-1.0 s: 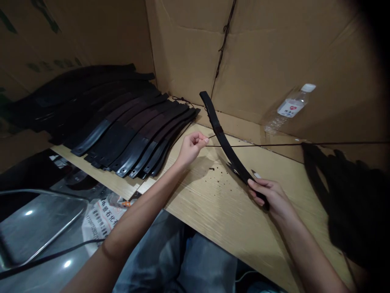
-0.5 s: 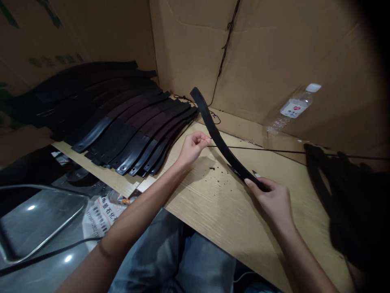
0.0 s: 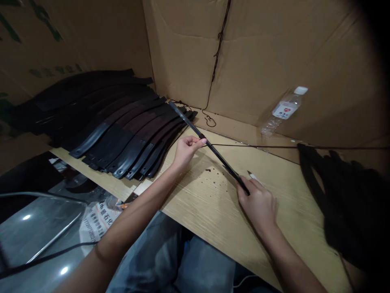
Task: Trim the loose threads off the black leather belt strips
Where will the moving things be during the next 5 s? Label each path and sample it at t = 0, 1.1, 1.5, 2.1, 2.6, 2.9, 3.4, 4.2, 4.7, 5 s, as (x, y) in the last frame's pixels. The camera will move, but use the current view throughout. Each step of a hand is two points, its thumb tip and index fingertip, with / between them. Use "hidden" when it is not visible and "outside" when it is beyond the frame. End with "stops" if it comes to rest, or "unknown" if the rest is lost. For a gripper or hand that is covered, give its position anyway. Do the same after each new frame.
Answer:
long dark thread: (274, 146) (283, 156) (283, 161) (285, 151) (285, 152) (284, 150) (284, 155) (287, 147) stops
left hand: (209, 139)/(201, 147) (208, 139)/(197, 149) (206, 137)/(194, 150) (206, 139)/(195, 148) (206, 137)/(198, 147) (205, 138)/(193, 146) (207, 140)/(198, 148) (208, 139)/(196, 150) (207, 138)/(194, 149) (206, 136)/(196, 146)
right hand: (240, 182)/(239, 177) (235, 182)/(231, 183) (234, 185)/(229, 181) (237, 182)/(234, 181) (239, 185)/(238, 182) (234, 183)/(235, 180) (239, 184)/(242, 185) (239, 183)/(241, 183) (241, 183)/(240, 180) (235, 185)/(234, 182)

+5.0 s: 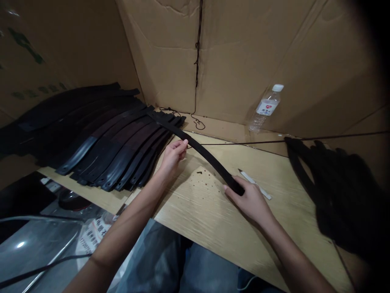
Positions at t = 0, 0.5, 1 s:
right hand: (225, 185)/(225, 182) (226, 182)/(229, 188) (231, 180)/(235, 185)

